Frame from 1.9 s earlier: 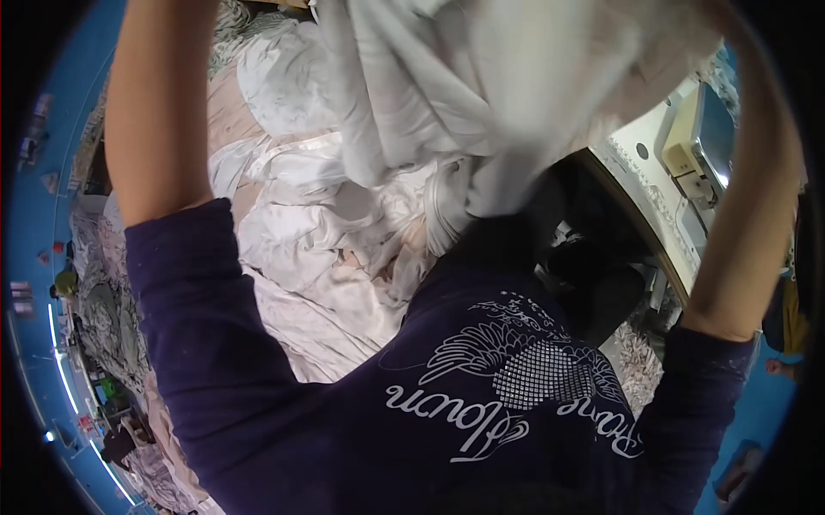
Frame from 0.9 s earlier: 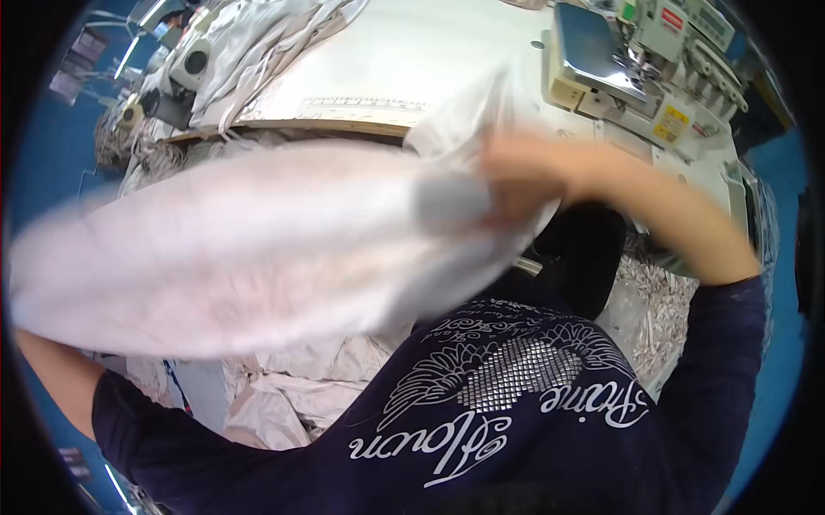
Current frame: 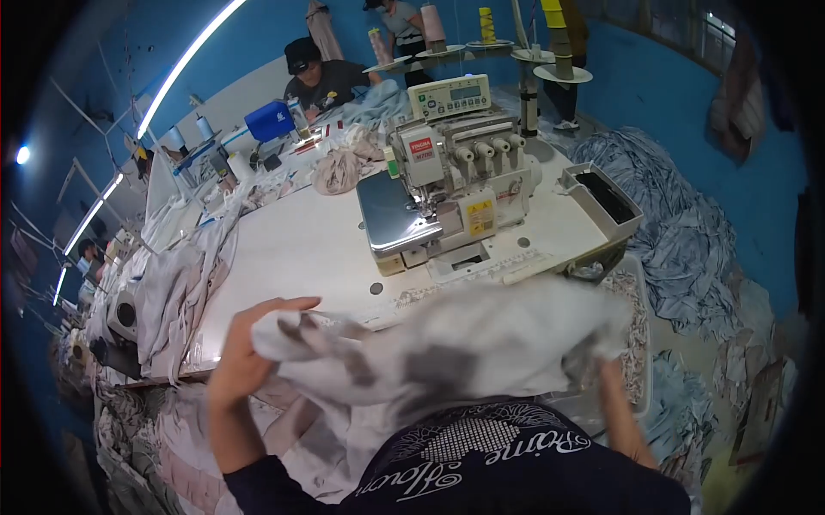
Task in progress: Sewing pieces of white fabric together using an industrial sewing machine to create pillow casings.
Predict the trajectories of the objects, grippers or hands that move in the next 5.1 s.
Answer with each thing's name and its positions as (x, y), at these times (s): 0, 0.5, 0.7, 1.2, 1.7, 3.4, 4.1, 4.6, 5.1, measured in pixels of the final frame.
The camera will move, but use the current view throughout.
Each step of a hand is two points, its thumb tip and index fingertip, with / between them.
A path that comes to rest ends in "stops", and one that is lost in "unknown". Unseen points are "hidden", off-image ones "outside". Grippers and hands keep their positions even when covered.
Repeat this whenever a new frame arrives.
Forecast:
white fabric pillow casing: (425, 354) (395, 374) (406, 365) (435, 349) (454, 341) (307, 308) (375, 282) stops
left hand: (290, 334)/(305, 306) (352, 329)/(353, 321) (385, 326)/(386, 314) (429, 360)/(429, 357) (452, 364)/(431, 321) (153, 214)/(152, 219) (408, 222)/(406, 216) (415, 231)/(411, 218) (422, 234)/(415, 206)
right hand: (592, 342)/(599, 331) (443, 373)/(432, 358) (460, 362)/(455, 354) (450, 322)/(441, 314) (493, 330)/(493, 327) (465, 218)/(463, 217) (439, 218)/(433, 205) (426, 245)/(428, 225) (434, 237)/(435, 227)

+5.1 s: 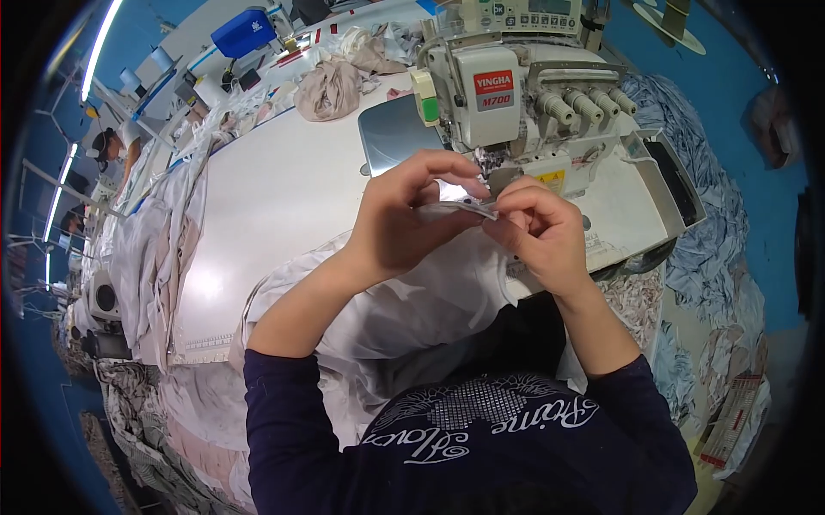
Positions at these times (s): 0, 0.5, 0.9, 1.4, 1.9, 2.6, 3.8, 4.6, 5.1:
white fabric pillow casing: (406, 303) (405, 306) (414, 301) (421, 301) (420, 294) (420, 310) (420, 278) (407, 260) (385, 258)
left hand: (472, 220)/(466, 176) (457, 229)/(464, 210) (472, 228)/(468, 207) (453, 213)/(461, 187) (458, 197)/(456, 191) (469, 236)/(509, 214) (420, 204)/(452, 190) (331, 350)/(321, 336) (281, 288)/(247, 271)
right hand: (492, 230)/(494, 212) (493, 238)/(510, 171) (536, 184)/(556, 151) (494, 203)/(497, 198) (493, 183)/(495, 184) (514, 310)/(506, 295) (485, 244)/(485, 252) (483, 236)/(483, 245) (486, 237)/(483, 246)

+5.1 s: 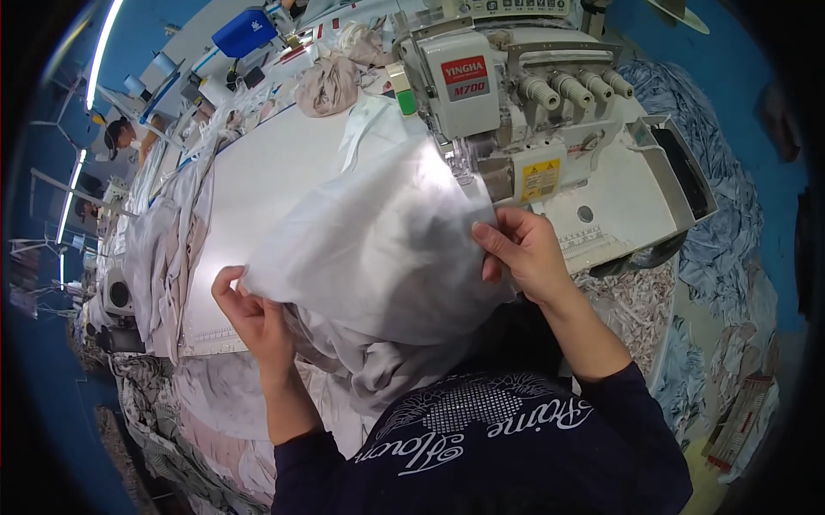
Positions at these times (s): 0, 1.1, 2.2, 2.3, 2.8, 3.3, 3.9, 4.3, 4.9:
white fabric pillow casing: (374, 251) (335, 211) (376, 242) (381, 239) (359, 226) (333, 208) (321, 172) (311, 197) (367, 234)
left hand: (275, 281)/(243, 266) (155, 80)/(163, 67) (342, 268)/(326, 240) (314, 251)/(313, 241) (241, 142)/(239, 138) (169, 79)/(164, 72) outside outside/(121, 7) (257, 171)/(255, 164)
right hand: (478, 229)/(477, 239) (477, 229)/(490, 248) (475, 230)/(486, 247) (476, 234)/(485, 249) (481, 227)/(489, 246) (480, 229)/(496, 249) (478, 230)/(491, 248) (474, 233)/(482, 248) (482, 224)/(487, 243)

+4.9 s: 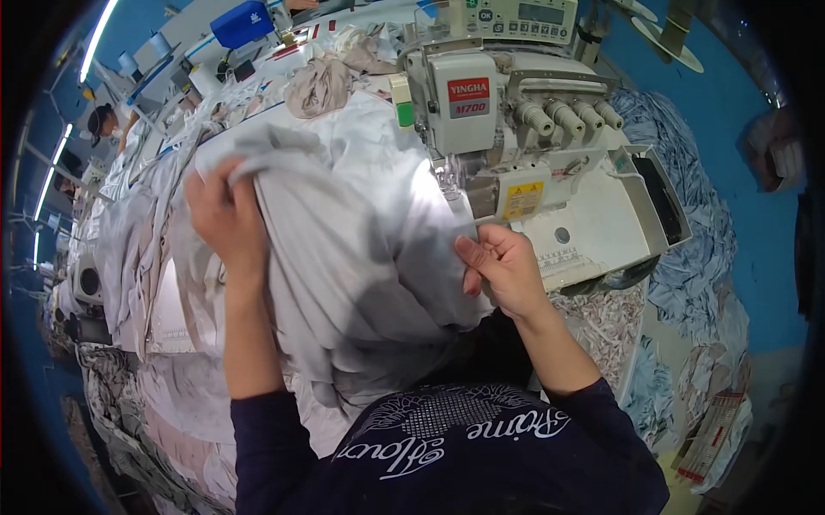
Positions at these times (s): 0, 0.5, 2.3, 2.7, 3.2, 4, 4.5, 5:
white fabric pillow casing: (348, 245) (350, 243) (291, 197) (345, 213) (353, 241) (338, 217) (328, 201) (366, 226)
left hand: (240, 170)/(239, 163) (324, 276)/(312, 249) unknown

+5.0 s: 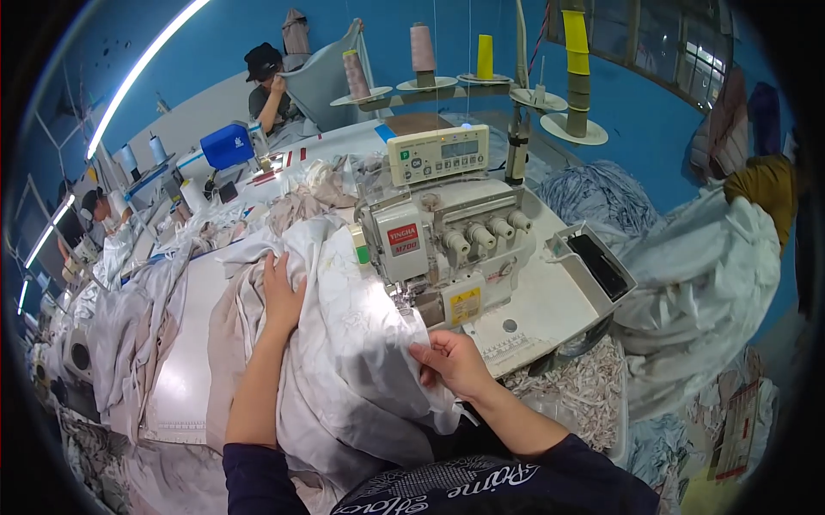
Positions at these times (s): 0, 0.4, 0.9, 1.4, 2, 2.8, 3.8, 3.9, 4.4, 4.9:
white fabric pillow casing: (342, 341) (349, 347) (352, 350) (348, 356) (353, 357) (358, 337) (326, 370) (310, 364) (289, 371) (365, 395)
yellow thread cone: (485, 58) (485, 58) (476, 53) (470, 44) outside hidden hidden hidden hidden hidden
clear plastic bag of small items: (548, 411) (548, 411) (548, 411) (548, 411) (548, 411) (548, 411) (548, 411) (548, 411) (548, 411) (578, 434)
left hand: (303, 281)/(284, 256) (290, 289)/(284, 269) (301, 291)/(288, 271) (292, 291)/(286, 275) (297, 292)/(289, 278) (301, 286)/(295, 270) (272, 289)/(265, 274) (264, 289)/(258, 267) (252, 279)/(244, 254) (535, 462)/(541, 435)
right hand: (414, 347)/(417, 359) (554, 151)/(551, 141) (459, 73)/(469, 63) (453, 69)/(462, 58) (470, 16)/(464, 9) outside (648, 230)/(647, 211) (655, 315)/(658, 297) (570, 469)/(593, 448) (594, 432)/(595, 419)

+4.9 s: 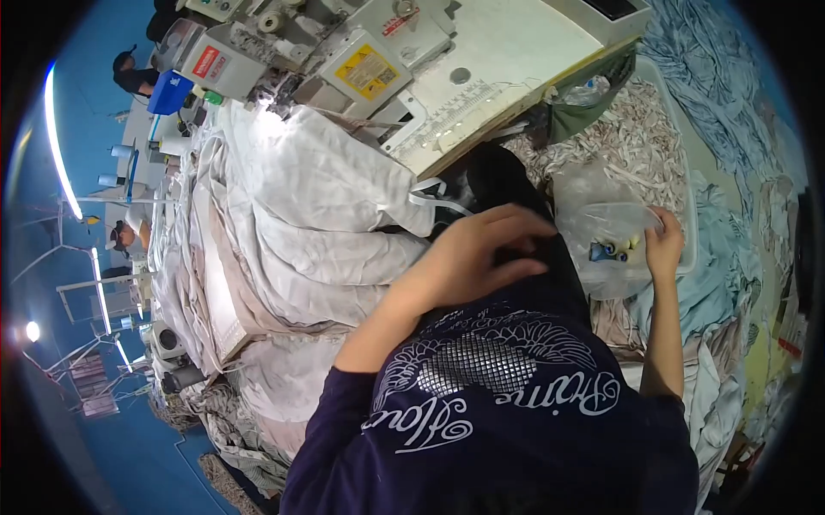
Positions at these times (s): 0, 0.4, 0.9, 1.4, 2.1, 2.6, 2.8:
clear plastic bag of small items: (603, 236) (623, 225) (640, 249) (624, 233) (625, 245) stops
left hand: (539, 278)/(545, 233) (573, 211)/(581, 174) (610, 236)/(615, 212) (578, 199)/(580, 185) (543, 204)/(550, 181) (506, 213)/(508, 191) (492, 213)/(495, 194)
right hand: (652, 230)/(651, 209) (651, 208)/(648, 182) (679, 257)/(686, 246) (649, 265)/(665, 247) unknown

